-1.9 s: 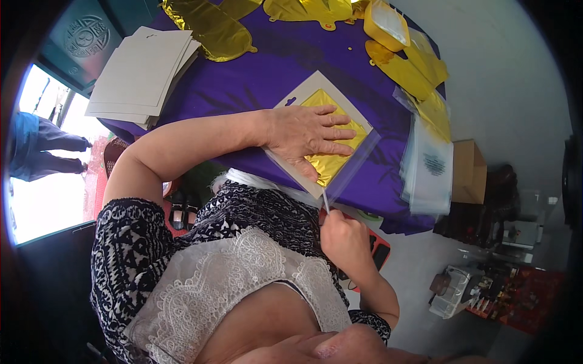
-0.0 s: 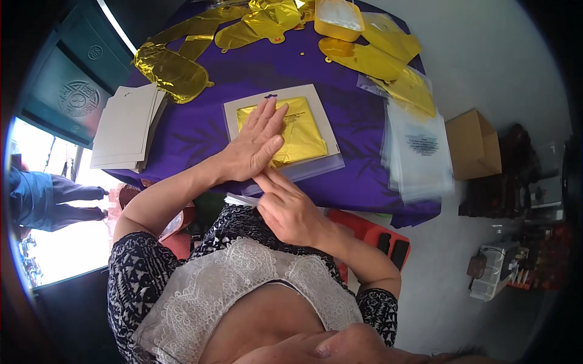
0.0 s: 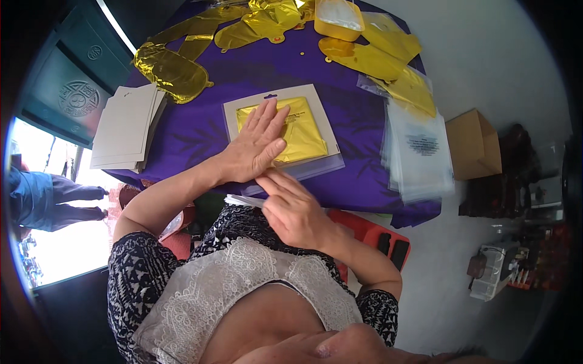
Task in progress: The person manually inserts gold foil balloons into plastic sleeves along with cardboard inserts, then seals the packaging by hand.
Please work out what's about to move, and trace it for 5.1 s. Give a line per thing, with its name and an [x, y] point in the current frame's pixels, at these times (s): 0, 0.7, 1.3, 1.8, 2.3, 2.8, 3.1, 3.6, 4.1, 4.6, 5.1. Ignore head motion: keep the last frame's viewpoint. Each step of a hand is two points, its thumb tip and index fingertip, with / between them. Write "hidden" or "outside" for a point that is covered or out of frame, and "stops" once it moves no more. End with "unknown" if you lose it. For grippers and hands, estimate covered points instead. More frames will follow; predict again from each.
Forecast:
thin white plastic straw: [248, 200] [341, 172] [339, 170] [339, 170] [339, 168] [335, 161] [333, 160] stops
right hand: [268, 207]/[272, 204] [347, 185]/[348, 180] [348, 187]/[351, 189] [347, 186]/[350, 190] [346, 185]/[349, 189] [347, 178]/[343, 161] stops

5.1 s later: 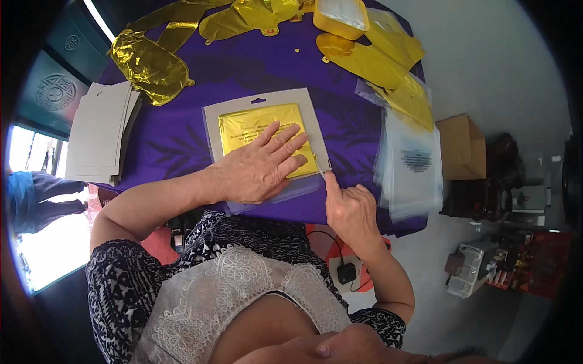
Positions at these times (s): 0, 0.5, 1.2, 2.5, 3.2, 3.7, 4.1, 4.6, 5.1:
thin white plastic straw: [321, 168] [324, 172] [325, 171] [329, 175] [323, 169] [322, 169] [320, 173] [322, 176] [331, 194]
left hand: [286, 182]/[299, 157] [288, 182]/[301, 159] [288, 182]/[302, 161] [288, 183]/[304, 161] [288, 184]/[306, 161] [287, 185]/[304, 162] [285, 187]/[308, 164] [286, 185]/[314, 161] [285, 185]/[313, 163]
right hand: [334, 195]/[331, 174] [336, 191]/[334, 182] [340, 190]/[340, 190] [337, 188]/[334, 177] [339, 189]/[332, 178] [340, 189]/[332, 178] [339, 190]/[329, 177] [339, 184]/[331, 175] [352, 193]/[353, 190]

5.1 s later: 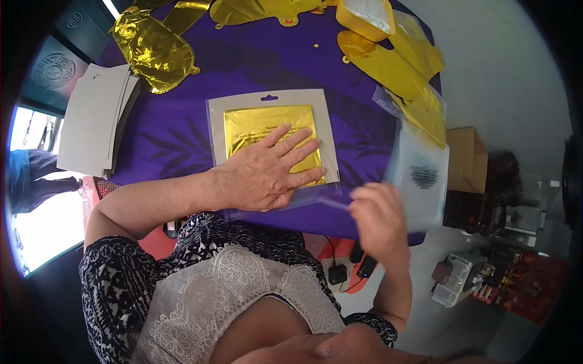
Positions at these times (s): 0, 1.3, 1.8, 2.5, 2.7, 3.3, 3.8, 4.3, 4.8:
plastic sleeve with folded gold balloon and card: [272, 149] [275, 148] [276, 148] [275, 148] [275, 149] [274, 148] [274, 149] [273, 146] [271, 177]
thin white plastic straw: [335, 205] [335, 195] [335, 190] [330, 185] [331, 185] [328, 161] [328, 158] hidden hidden
left hand: [289, 190]/[320, 171] [290, 181]/[322, 164] [293, 183]/[325, 163] [296, 185]/[321, 163] [296, 185]/[322, 163] [292, 185]/[322, 166] [291, 185]/[322, 166] [290, 178]/[323, 161] [314, 203]/[318, 167]
right hand: [357, 207]/[359, 203] [339, 212]/[342, 217] [338, 207]/[341, 219] [329, 209]/[335, 197] [327, 205]/[338, 193] [330, 184]/[352, 174] [336, 178]/[345, 176] [321, 224]/[328, 233] [277, 240]/[267, 227]

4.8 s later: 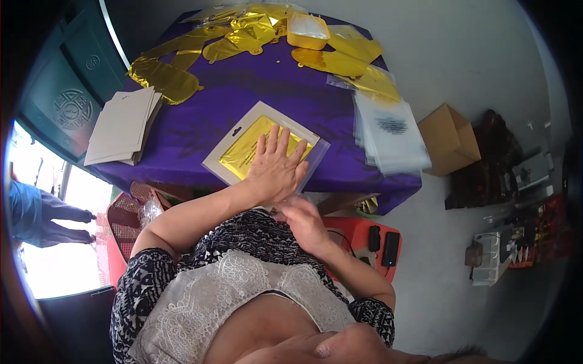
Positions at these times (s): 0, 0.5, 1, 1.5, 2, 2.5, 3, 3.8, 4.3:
plastic sleeve with folded gold balloon and card: [266, 153] [266, 154] [267, 183] [272, 171] [269, 180] [266, 183] [272, 184] [279, 199] [280, 195]
left hand: [304, 164]/[301, 139] [314, 155]/[301, 131] [274, 140]/[273, 125] [256, 128]/[258, 126] [244, 143]/[245, 141] [238, 148]/[241, 147] [244, 148]/[245, 148] [283, 151]/[292, 137] [284, 156]/[296, 138]
right hand: [282, 207]/[272, 200] [282, 194]/[273, 189] [314, 208]/[305, 207] [324, 170]/[317, 163] [319, 168]/[314, 166] [316, 173]/[311, 172] [321, 170]/[321, 165] [288, 137]/[282, 126] [301, 126]/[298, 122]

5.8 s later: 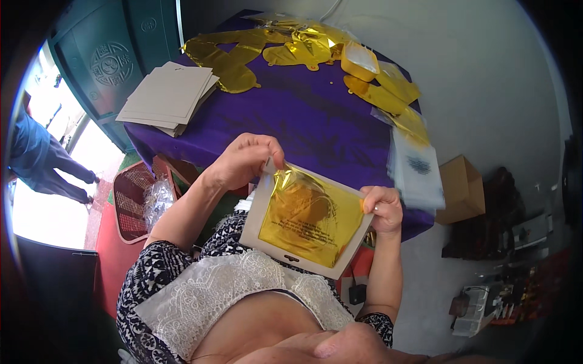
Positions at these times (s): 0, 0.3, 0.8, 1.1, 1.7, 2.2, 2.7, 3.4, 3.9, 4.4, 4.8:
plastic sleeve with folded gold balloon and card: [308, 217] [296, 212] [300, 210] [313, 193] [356, 125] [324, 106] [379, 162] [409, 270] hidden hidden hidden
left hand: [275, 164]/[277, 160] [268, 164]/[274, 144] [292, 160]/[302, 144] [291, 119]/[305, 125] [335, 116]/[339, 113] [311, 91]/[314, 85] [375, 131]/[374, 129] [263, 129]/[266, 120] [266, 131]/[268, 128] [346, 232]/[365, 185] [292, 208]/[295, 213]
right hand: [375, 211]/[368, 212] [404, 209]/[394, 212] [352, 211]/[356, 215] [371, 204]/[372, 217] [367, 199]/[343, 203] [380, 197]/[362, 199] [395, 207]/[392, 195] [410, 281]/[405, 286] [430, 241]/[423, 237] [434, 233]/[397, 216] [328, 184]/[290, 179]

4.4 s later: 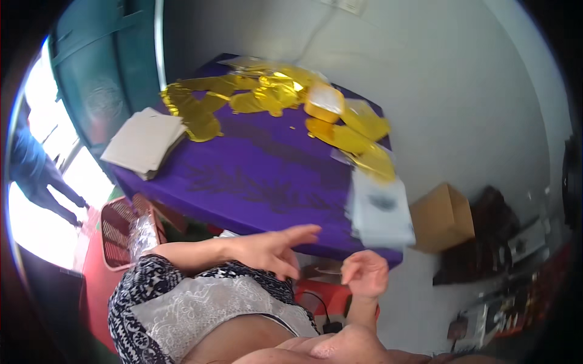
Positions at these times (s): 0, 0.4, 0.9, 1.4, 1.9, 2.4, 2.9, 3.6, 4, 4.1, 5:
gold foil letter A balloon: [199, 102] [199, 102] [199, 102] [199, 102] [199, 104] [204, 101] [208, 102] [202, 112] [206, 96] [212, 92] [377, 115]
left hand: [293, 271]/[315, 226] [246, 248]/[249, 253] [146, 230]/[147, 233] [115, 213]/[118, 217] [93, 147]/[89, 153] [175, 111]/[182, 102] [194, 120]/[196, 118] [192, 125]/[188, 91] [192, 116]/[192, 114] [197, 111]/[196, 108] [211, 93]/[202, 90]
right hand: [390, 270]/[350, 255] [264, 228]/[237, 222] [232, 180]/[223, 186] [221, 166]/[218, 161] [203, 147]/[205, 143] [216, 122]/[217, 125] [212, 122]/[214, 127] [214, 114]/[216, 120] [222, 92]/[221, 100] [225, 87]/[225, 95] [443, 76]/[436, 74]

